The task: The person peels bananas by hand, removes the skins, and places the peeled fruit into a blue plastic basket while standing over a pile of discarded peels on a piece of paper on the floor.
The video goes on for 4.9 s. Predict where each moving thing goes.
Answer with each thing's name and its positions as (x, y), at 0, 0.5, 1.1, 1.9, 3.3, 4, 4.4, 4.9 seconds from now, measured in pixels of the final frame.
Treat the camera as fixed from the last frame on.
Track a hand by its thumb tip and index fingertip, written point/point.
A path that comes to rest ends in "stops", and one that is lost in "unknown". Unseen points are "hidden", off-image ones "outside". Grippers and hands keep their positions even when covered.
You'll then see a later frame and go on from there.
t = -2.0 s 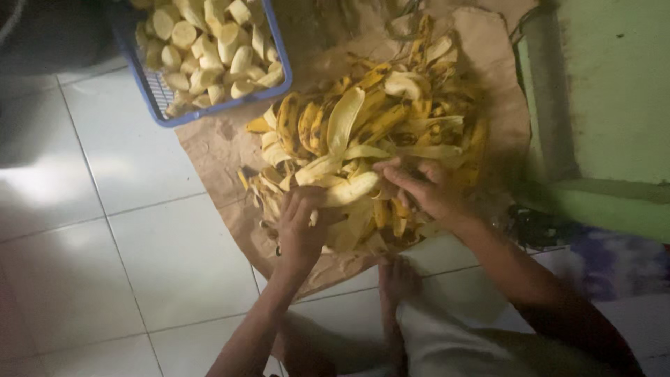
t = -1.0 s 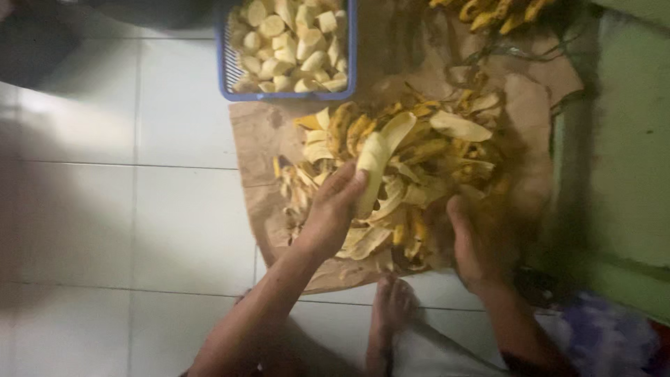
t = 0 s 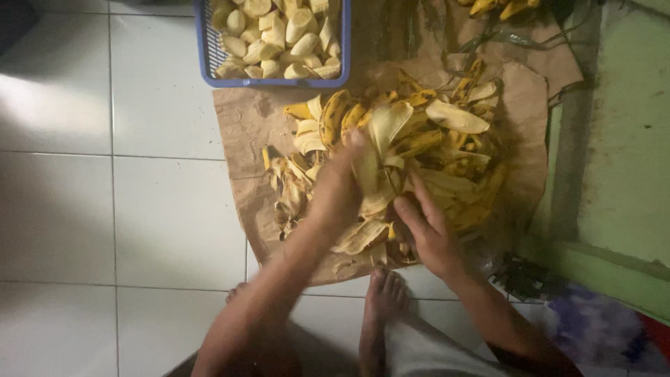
small knife with dark handle: (397, 199) (408, 193) (398, 201) (405, 190) (465, 176) (456, 195) (459, 191) (490, 172)
banana: (366, 165) (388, 151) (362, 135) (401, 158) hidden hidden hidden hidden
banana: hidden hidden hidden hidden (456, 159) (432, 164) (432, 171) (387, 174)
left hand: (355, 136)/(375, 148) (387, 160)/(386, 134) (355, 123)/(355, 126) (390, 168)/(402, 155) (452, 176)/(467, 142) (433, 183)/(440, 143) (435, 193)/(444, 154) (372, 198)/(362, 183)
right hand: (402, 200)/(406, 166) (411, 191)/(425, 149) (402, 191)/(407, 156) (408, 193)/(420, 150) (476, 189)/(477, 172) (466, 208)/(460, 168) (465, 204)/(450, 165) (489, 133)/(482, 134)

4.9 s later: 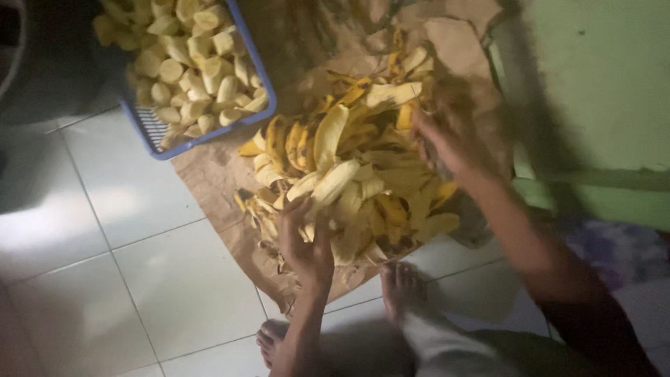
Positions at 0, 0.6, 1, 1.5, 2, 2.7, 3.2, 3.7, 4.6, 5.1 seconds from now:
small knife with dark handle: (431, 152) (367, 196) (406, 187) (365, 223) (329, 215) (343, 214) (334, 212) (347, 217) (334, 204) (398, 195)
banana: (331, 186) (328, 206) (276, 204) (307, 191) (306, 190) (284, 163) (308, 176) (271, 154) (298, 170) hidden
left hand: (324, 213)/(309, 202) (337, 220)/(319, 192) (280, 209)/(279, 189) (298, 197)/(307, 171) (295, 202)/(310, 179) (277, 170)/(283, 145) (301, 191)/(309, 171) (263, 160)/(258, 138) (300, 184)/(295, 166) (216, 111)/(212, 97)
right hand: (415, 117)/(414, 117) (348, 211)/(344, 200) (391, 162)/(389, 149) (358, 204)/(346, 199) (327, 219)/(324, 175) (331, 201)/(331, 160) (327, 205)/(324, 160) (333, 204)/(333, 164) (333, 205)/(334, 170) (376, 195)/(374, 168)

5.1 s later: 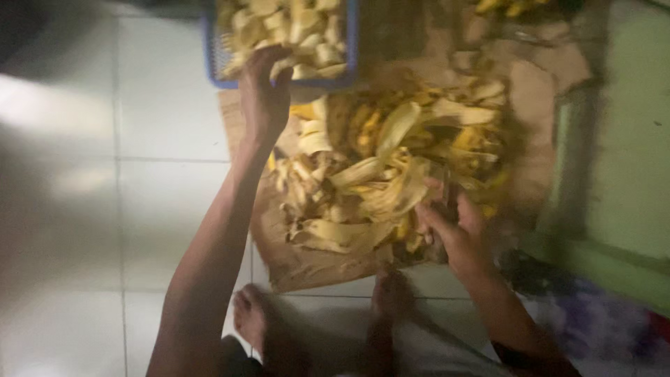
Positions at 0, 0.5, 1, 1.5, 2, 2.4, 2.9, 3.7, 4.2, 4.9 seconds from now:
small knife with dark handle: (444, 215) (460, 220) (447, 187) (454, 214) (444, 189) (468, 150) (424, 180) (429, 214) (395, 211) (404, 218)
banana: hidden hidden (445, 155) (410, 162) (414, 172) (383, 176) (377, 177) (354, 167) (386, 171) (336, 122)
left hand: (288, 75)/(290, 60) (434, 160)/(447, 134) (437, 168)/(441, 150) (417, 181)/(422, 142) (420, 204)/(417, 140) (389, 189)/(381, 175) (368, 197)/(359, 170) (349, 166)/(353, 144) (381, 182)/(386, 159) (331, 111)/(328, 91)
right hand: (424, 208)/(426, 181) (482, 183)/(460, 175) (462, 180)/(465, 161) (458, 189)/(457, 169) (451, 198)/(428, 166) (464, 118)/(458, 100) (398, 186)/(396, 174) (423, 201)/(420, 179) (398, 207)/(406, 168) (398, 199)/(403, 163)

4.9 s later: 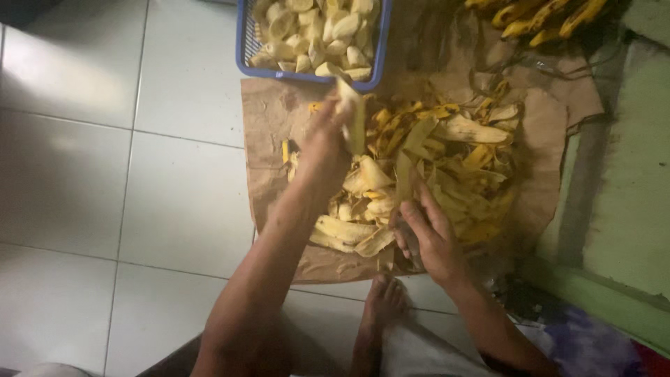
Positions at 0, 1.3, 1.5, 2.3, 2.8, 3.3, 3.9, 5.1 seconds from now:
small knife with dark handle: (409, 222) (401, 194) (402, 195) (439, 220) (464, 230) (467, 199) (476, 224) (478, 138)
banana: (353, 117) (393, 153) (398, 159) hidden hidden hidden hidden hidden
banana: hidden hidden hidden hidden hidden (475, 155) (437, 136) (394, 160)
left hand: (350, 106)/(349, 85) (391, 165)/(395, 142) (393, 173)/(399, 151) (349, 60)/(355, 42) (450, 153)/(462, 135) (474, 173)/(491, 141) (442, 158)/(451, 121) (376, 186)/(367, 170)
right hand: (406, 202)/(414, 167) (405, 193)/(417, 158) (408, 195)/(415, 160) (453, 191)/(443, 165) (490, 205)/(479, 198) (482, 189)/(476, 169) (491, 188)/(471, 188) (463, 136)/(459, 126)

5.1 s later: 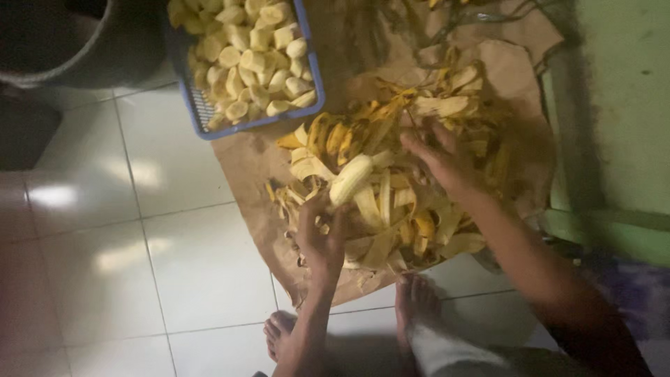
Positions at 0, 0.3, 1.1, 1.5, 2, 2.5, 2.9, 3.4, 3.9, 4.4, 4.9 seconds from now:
small knife with dark handle: (421, 134) (402, 168) (408, 163) (410, 185) (461, 216) (423, 221) (386, 218) (387, 219) (391, 234) (376, 215) (390, 232)
banana: (350, 180) (354, 184) (315, 189) (300, 191) (361, 217) (364, 208) (371, 192) (371, 200) (329, 157) (357, 176) (306, 143)
left hand: (341, 210)/(326, 198) (352, 208)/(331, 186) (326, 193)/(320, 171) (281, 188)/(305, 170) (348, 202)/(378, 196) (354, 199)/(371, 181) (366, 203)/(376, 184) (368, 207)/(382, 201) (324, 157)/(337, 137) (352, 187)/(361, 171) (299, 139)/(301, 119)
right hand: (402, 138)/(402, 127) (375, 185)/(373, 172) (383, 168)/(385, 165) (389, 191)/(390, 162) (443, 193)/(453, 199) (425, 204)/(412, 214) (392, 227)/(396, 188) (383, 220)/(381, 186) (382, 213)/(375, 177) (376, 213)/(383, 166) (383, 214)/(382, 176)

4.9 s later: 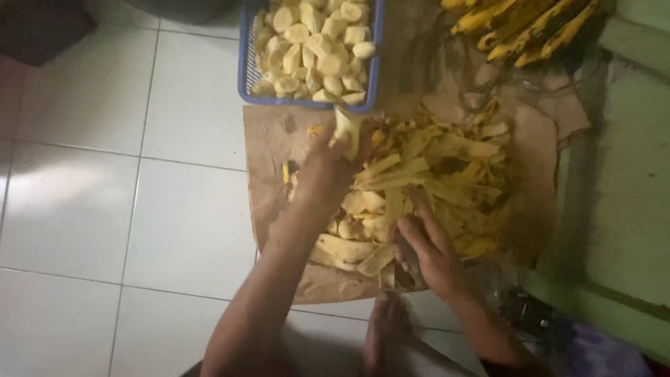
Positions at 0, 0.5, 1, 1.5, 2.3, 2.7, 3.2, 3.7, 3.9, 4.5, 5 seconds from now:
small knife with dark handle: (406, 241) (396, 212) (401, 245) (450, 224) (436, 237) (412, 208) (414, 219) (406, 189) (402, 185) (413, 212) (452, 202)
banana: (347, 134) (391, 173) (328, 113) hidden hidden hidden hidden hidden hidden hidden hidden
banana: hidden hidden hidden hidden (401, 164) (411, 180) (378, 183) (368, 166) (373, 166) (383, 167) (369, 181)
left hand: (343, 128)/(347, 110) (383, 187)/(391, 166) (331, 129)/(331, 117) (246, 85)/(240, 75) (401, 185)/(410, 153) (400, 205)/(409, 170) (375, 196)/(377, 169) (369, 175)/(373, 150) (379, 179)/(386, 153) (385, 181)/(371, 147) (369, 199)/(370, 162)
right hand: (407, 222)/(409, 187) (398, 213)/(416, 170) (396, 224)/(401, 196) (441, 218)/(435, 200) (453, 207)/(428, 211) (416, 220)/(426, 185) (422, 197)/(406, 196) (410, 198)/(403, 161) (403, 197)/(398, 157) (413, 185)/(398, 164) (464, 173)/(452, 163)

